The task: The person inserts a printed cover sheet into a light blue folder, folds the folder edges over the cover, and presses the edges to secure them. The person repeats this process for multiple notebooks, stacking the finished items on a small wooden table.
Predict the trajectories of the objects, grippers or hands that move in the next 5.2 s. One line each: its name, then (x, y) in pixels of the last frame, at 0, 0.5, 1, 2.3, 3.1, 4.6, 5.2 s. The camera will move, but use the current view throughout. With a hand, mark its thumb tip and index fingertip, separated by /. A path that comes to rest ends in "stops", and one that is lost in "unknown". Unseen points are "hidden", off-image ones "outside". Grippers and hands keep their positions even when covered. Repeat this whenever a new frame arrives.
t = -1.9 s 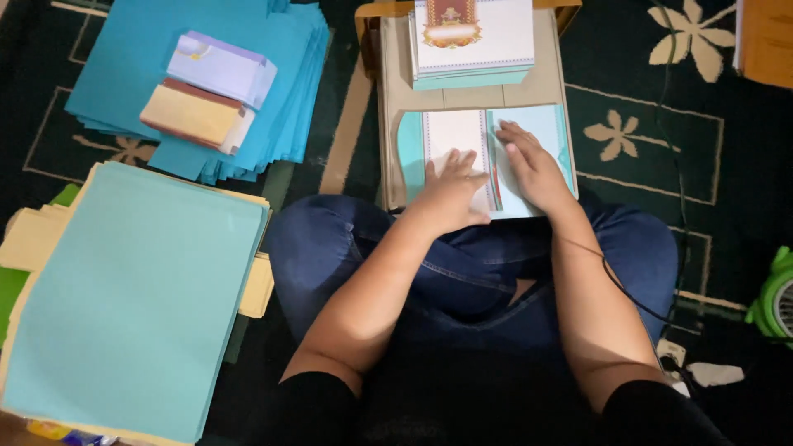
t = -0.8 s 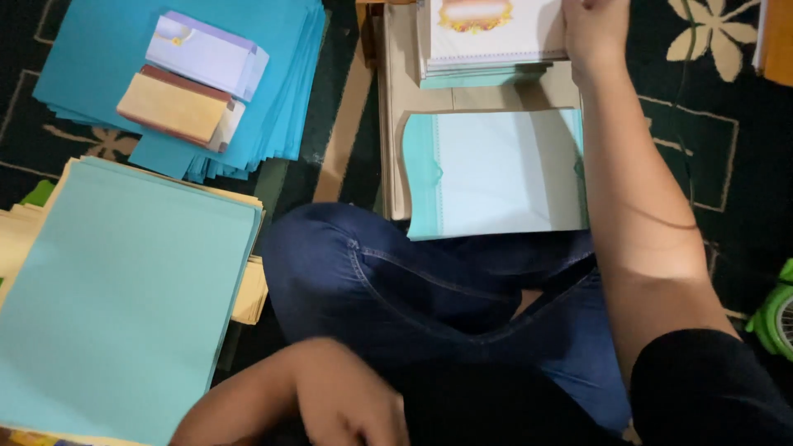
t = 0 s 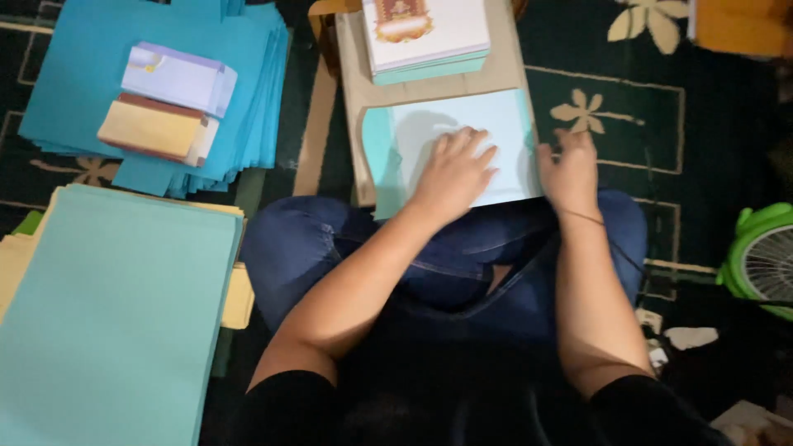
teal and white invitation card: (451, 149) (464, 145) (437, 155) (419, 153) (436, 141) (421, 162) (427, 159)
left hand: (493, 171)/(496, 153) (468, 158)/(467, 149) (406, 121)/(408, 78) (441, 155)/(467, 113) (407, 145)/(387, 118) (422, 147)/(428, 136) (438, 150)/(447, 153)
right hand: (542, 147)/(555, 132) (536, 143)/(541, 130) (481, 176)/(459, 166) (460, 172)/(457, 158) (474, 160)/(489, 126) (476, 165)/(459, 162) (492, 145)/(483, 132)

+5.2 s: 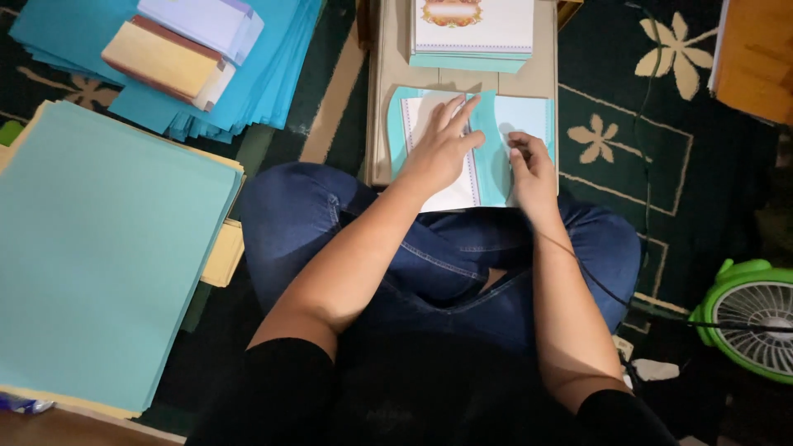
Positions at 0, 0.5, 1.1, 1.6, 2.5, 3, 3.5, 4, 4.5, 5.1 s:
teal and white invitation card: (451, 149) (441, 153) (441, 154) (445, 139) (476, 14) stops
teal and white invitation card: (525, 118) (525, 118) (525, 118) (525, 118) (463, 146) (475, 149) (474, 145) (447, 150) (455, 149) (459, 145)
left hand: (462, 143)/(471, 148) (453, 135)/(454, 108) (447, 129)/(451, 123) (441, 187)/(444, 193) (448, 133)/(452, 119) (489, 171)/(491, 137) (487, 163)/(488, 136) (458, 128)/(466, 73) (460, 137)/(465, 108) (481, 192)/(506, 155)
right hand: (516, 149)/(510, 135) (475, 175)/(475, 157) (474, 176)/(469, 140) (517, 170)/(500, 154) (536, 7)/outside (544, 164)/(564, 154) (589, 156)/(527, 145) (487, 178)/(482, 170) (476, 121)/(478, 94) (529, 135)/(516, 121)

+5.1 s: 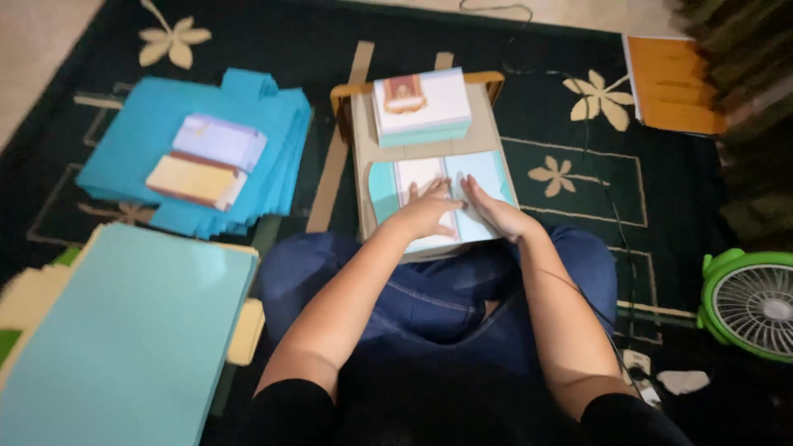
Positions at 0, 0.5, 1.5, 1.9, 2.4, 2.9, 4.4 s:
left hand: (453, 235)/(467, 203) (435, 241)/(460, 200) (401, 174)/(379, 140) (434, 186)/(422, 160) (427, 200)/(427, 175) (426, 200)/(432, 198) (425, 189)/(423, 175)
right hand: (471, 181)/(465, 175) (466, 197)/(467, 170) (454, 199)/(449, 178) (443, 215)/(433, 205) (438, 185)/(426, 160) (459, 189)/(447, 187) (440, 200)/(432, 180)

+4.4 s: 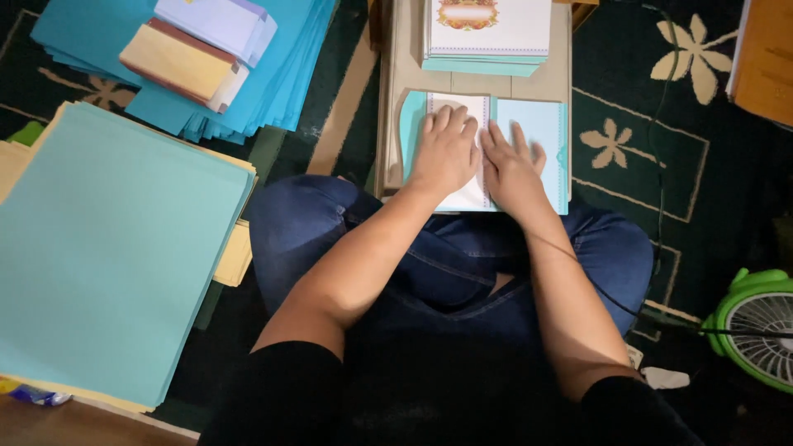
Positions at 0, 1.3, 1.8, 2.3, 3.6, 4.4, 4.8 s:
teal and white invitation card: (460, 151) (533, 133) (500, 16) hidden hidden hidden hidden
stack of folded invitation cards: (487, 37) (487, 37) (487, 37) (485, 35) (510, 134) (505, 135) (488, 117)
left hand: (473, 144)/(474, 126) (476, 127)/(488, 123) outside (434, 34)/(431, 36) (475, 120)/(437, 89) (470, 125)/(460, 108) (484, 130)/(452, 77)
right hand: (487, 162)/(482, 132) (565, 142)/(595, 119) outside/(572, 13) (526, 28)/(526, 36) (582, 168)/(571, 125) (525, 166)/(556, 92) (507, 146)/(515, 118)

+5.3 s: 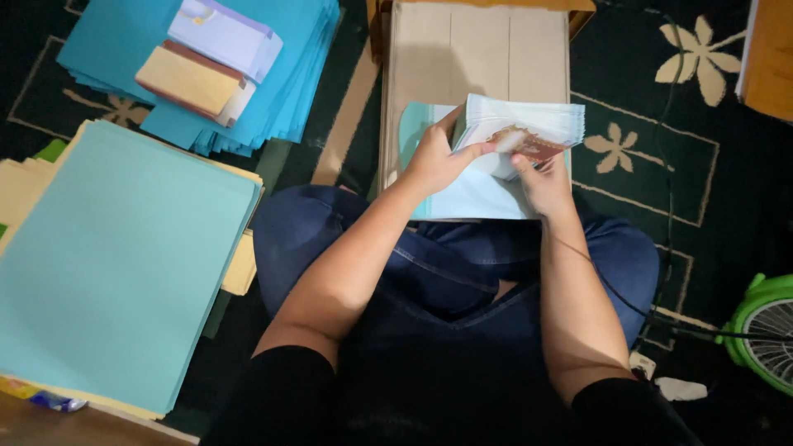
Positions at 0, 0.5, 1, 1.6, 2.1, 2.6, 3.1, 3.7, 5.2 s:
stack of folded invitation cards: (520, 134) (498, 117) (515, 109) (508, 134) (491, 37) (488, 40) (483, 30) (498, 48) (498, 48)
left hand: (500, 150)/(475, 105) (482, 137)/(467, 114) (477, 123)/(425, 93) (461, 141)/(443, 100) (454, 33)/(440, 34) (453, 42)/outside (485, 35)/outside (494, 229)/(481, 177) (510, 200)/(509, 168)
right hand: (503, 155)/(516, 134) (529, 161)/(550, 141) (547, 115)/(553, 144) (531, 151)/(533, 132) (523, 33)/(534, 27) (511, 40)/outside (491, 31)/outside (539, 206)/(553, 185) (551, 210)/(563, 180)

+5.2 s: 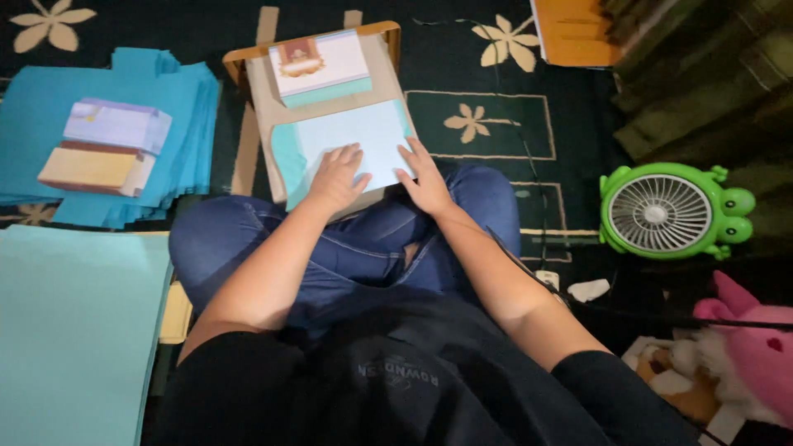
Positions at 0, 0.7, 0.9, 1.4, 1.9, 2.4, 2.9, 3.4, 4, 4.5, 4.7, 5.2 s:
teal and white invitation card: (343, 151) (343, 151) (343, 151) (343, 151) (343, 151) (343, 151) (345, 151) (327, 150) (320, 155) (326, 161) stops
left hand: (369, 176)/(362, 153) (359, 175)/(361, 157) (359, 175)/(361, 156) (362, 180)/(363, 159) (369, 179)/(368, 160) (369, 181)/(372, 161) (357, 171)/(360, 159) (321, 133)/(334, 140) (323, 151)/(296, 133) (333, 162)/(324, 140) (327, 161)/(320, 140) (319, 160)/(310, 137)
right hand: (397, 171)/(398, 146) (405, 169)/(418, 145) (411, 163)/(418, 144) (416, 162)/(422, 147) (421, 161)/(427, 145) (423, 157)/(424, 146) (401, 164)/(403, 141) (349, 195)/(340, 167) (348, 199)/(343, 169) (348, 165)/(337, 144) (329, 140)/(333, 117) (345, 165)/(354, 148)

